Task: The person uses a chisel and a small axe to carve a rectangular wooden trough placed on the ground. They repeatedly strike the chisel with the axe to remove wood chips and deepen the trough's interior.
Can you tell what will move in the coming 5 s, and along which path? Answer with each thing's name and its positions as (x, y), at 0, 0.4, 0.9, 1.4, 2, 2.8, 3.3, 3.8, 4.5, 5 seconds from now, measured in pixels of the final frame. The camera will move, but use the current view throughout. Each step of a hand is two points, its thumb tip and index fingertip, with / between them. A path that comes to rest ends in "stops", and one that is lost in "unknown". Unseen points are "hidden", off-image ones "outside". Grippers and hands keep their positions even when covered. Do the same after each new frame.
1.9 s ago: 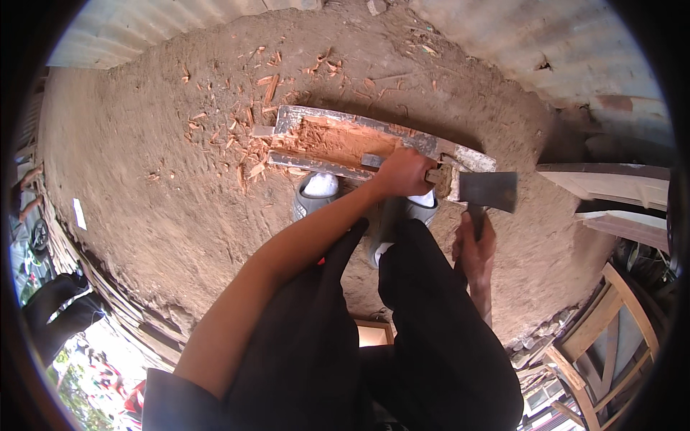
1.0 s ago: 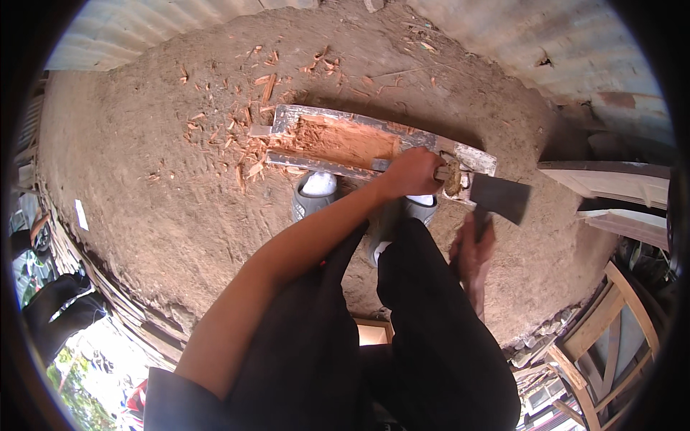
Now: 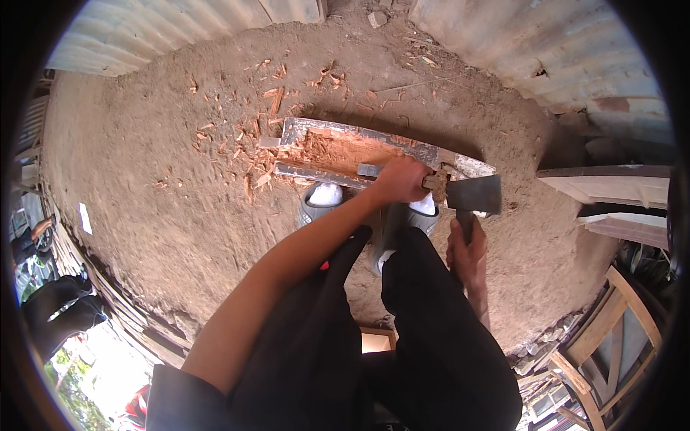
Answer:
wooden-handled chisel: (428, 182) (420, 180) (416, 176) (412, 172) (414, 174) (412, 169) (439, 179) (442, 186) (442, 186) (433, 188)
small axe: (468, 206) (476, 203) (455, 195) (477, 196) (481, 202) (488, 212) (492, 222) (501, 219) (476, 204) (484, 207)
left hand: (424, 189)/(423, 179) (415, 188)/(417, 177) (409, 185)/(412, 173) (406, 182)/(411, 169) (408, 182)/(410, 173) (413, 179)/(411, 169) (432, 190)/(433, 181) (435, 195)/(432, 187) (432, 195)/(430, 188) (421, 200)/(423, 189)
right hand: (456, 220)/(456, 227) (463, 217)/(460, 222) (447, 211)/(447, 207) (450, 206)/(449, 204) (453, 208)/(452, 214) (471, 222)/(463, 224) (477, 232)/(470, 233) (487, 228)/(479, 230) (467, 216)/(464, 217) (471, 219)/(466, 222)

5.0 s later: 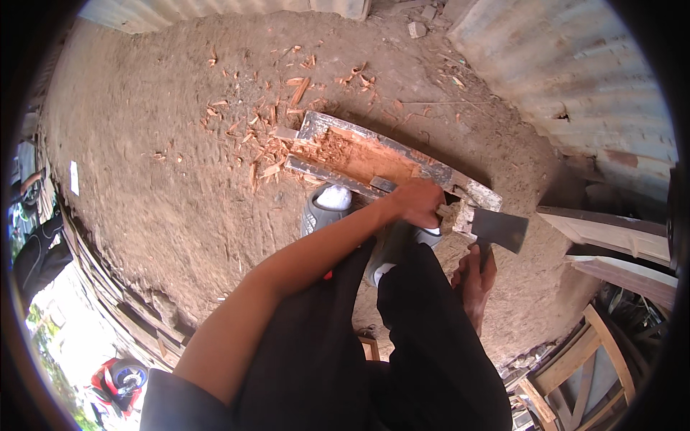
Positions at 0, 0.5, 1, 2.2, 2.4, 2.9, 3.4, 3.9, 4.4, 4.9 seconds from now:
wooden-handled chisel: (442, 210) (452, 208) (456, 218) (455, 218) (456, 215) (450, 214) (445, 213) (455, 218) (457, 217) (455, 200)
small axe: (489, 237) (488, 237) (515, 239) (489, 238) (513, 245) (481, 242) (495, 240) (490, 250) (498, 247) (502, 245)
left hand: (429, 220)/(432, 209) (449, 225)/(443, 208) (444, 226)/(445, 216) (444, 220)/(446, 211) (445, 220)/(444, 212) (439, 220)/(438, 209) (437, 215)/(438, 207) (448, 223)/(455, 211) (451, 224)/(456, 210) (459, 210)/(459, 194)
right hand: (476, 247)/(470, 249) (478, 247)/(469, 250) (504, 247)/(491, 246) (485, 246)/(475, 250) (496, 250)/(483, 252) (475, 252)/(465, 258) (488, 249)/(473, 253) (486, 258)/(469, 261) (497, 258)/(476, 259) (499, 258)/(480, 257)

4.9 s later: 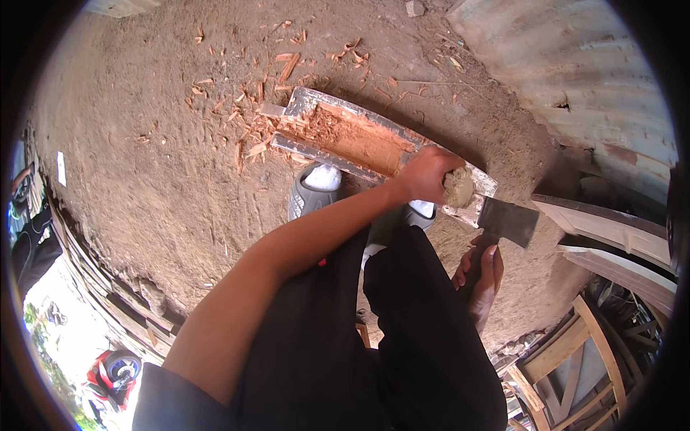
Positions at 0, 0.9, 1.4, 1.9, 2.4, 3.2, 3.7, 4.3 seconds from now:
wooden-handled chisel: (450, 181) (448, 182) (452, 184) (452, 186) (454, 189) (456, 190) (454, 190) (452, 198)
small axe: (499, 230) (526, 237) (487, 230) (525, 249) (500, 237) (494, 228) (506, 237) (497, 238)
left hand: (454, 192)/(454, 175) (449, 194)/(450, 179) (449, 194)/(452, 180) (442, 193)/(450, 182) (441, 193)/(451, 183) (445, 194)/(450, 183) (450, 195)/(448, 183) (444, 201)/(450, 189)
right hand: (496, 243)/(475, 241) (502, 242)/(492, 234) (474, 238)/(476, 233) (493, 242)/(488, 238) (483, 242)/(481, 234) (480, 234)/(475, 233) (488, 237)/(479, 238) (486, 243)/(474, 243)

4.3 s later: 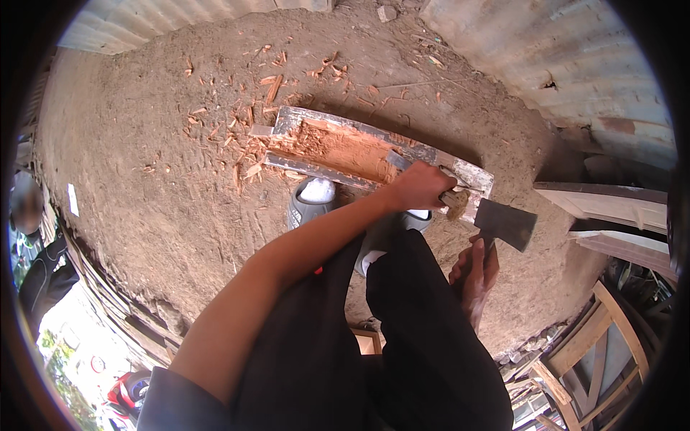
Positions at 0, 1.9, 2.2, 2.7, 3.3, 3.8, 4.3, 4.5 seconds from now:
wooden-handled chisel: (446, 197) (441, 191) (446, 171) stops
small axe: (495, 232) (485, 224) (497, 225) (490, 215) (492, 217) (511, 218) (492, 208) (496, 218)
left hand: (439, 201)/(444, 188) (435, 196)/(438, 183) (440, 180)/(444, 168) (435, 180)/(441, 168) (441, 185)/(443, 172) stops
right hand: (483, 238)/(472, 240) (473, 234)/(464, 236) (481, 232)/(470, 230) (482, 228)/(469, 231) (473, 222)/(466, 221) (490, 224)/(480, 223) (482, 218)/(472, 221) (480, 219)/(468, 220)

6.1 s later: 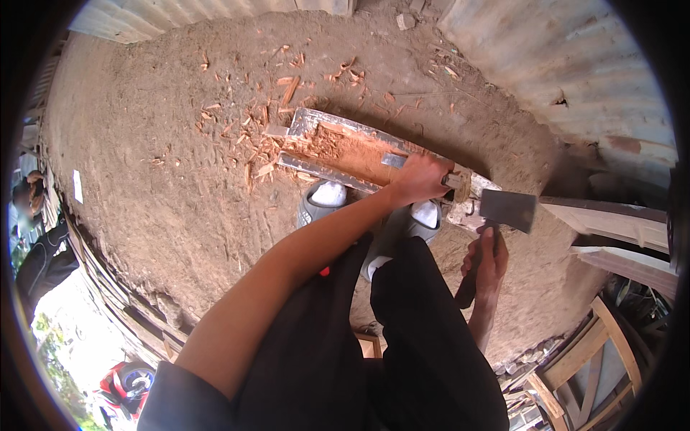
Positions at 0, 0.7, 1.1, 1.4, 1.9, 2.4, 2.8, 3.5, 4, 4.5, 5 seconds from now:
wooden-handled chisel: (450, 180) (444, 174) (444, 172) (444, 177) (441, 169) (441, 170) (438, 170) (434, 174) (433, 166) (432, 168) (438, 171)
small axe: (498, 217) (486, 223) (516, 223) (520, 217) (481, 209) (515, 215) (485, 205) (473, 203) (473, 202) (493, 209) (491, 213)
left hand: (448, 185)/(447, 174) (440, 179)/(443, 167) (438, 180)/(442, 167) (434, 183)/(440, 170) (437, 175)/(440, 162) (433, 174)/(437, 162) (435, 176)/(437, 163) (425, 180)/(429, 168) (426, 175)/(431, 160) (421, 176)/(432, 158) (432, 179)/(438, 164)
right hand: (490, 228)/(481, 230) (475, 231)/(464, 232) (488, 221)/(479, 223) (491, 221)/(479, 221) (475, 220)/(466, 224) (486, 215)/(476, 218) (474, 216)/(466, 221) (465, 216)/(460, 220) (459, 214)/(455, 224) (477, 215)/(463, 214) (471, 217)/(465, 219)

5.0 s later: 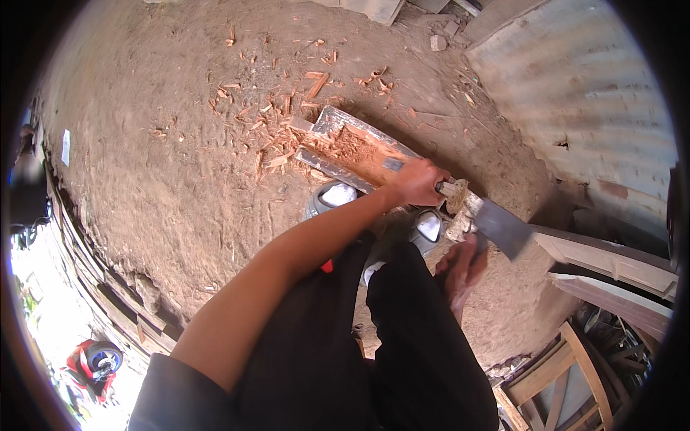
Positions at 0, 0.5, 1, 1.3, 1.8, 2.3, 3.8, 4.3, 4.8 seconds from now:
wooden-handled chisel: (444, 189) (443, 188) (442, 187) (441, 185) (438, 186) (436, 188) (433, 185) (435, 182) (428, 185)
small axe: (492, 234) (496, 229) (479, 226) (477, 227) (496, 230) (472, 222) (482, 223) (467, 218) (487, 222)
left hand: (437, 196)/(444, 182) (435, 195)/(442, 182) (433, 193)/(440, 180) (433, 193)/(439, 179) (435, 194)/(435, 182) (432, 193)/(431, 182) (426, 189)/(427, 180) (426, 187)/(428, 177) (417, 191)/(424, 176)
right hand: (475, 236)/(466, 237) (479, 236)/(471, 240) (472, 236)/(462, 236) (473, 235)/(463, 239) (483, 235)/(472, 238) (466, 234)/(457, 235) (471, 230)/(461, 237) (464, 226)/(451, 229) (477, 228)/(463, 232)

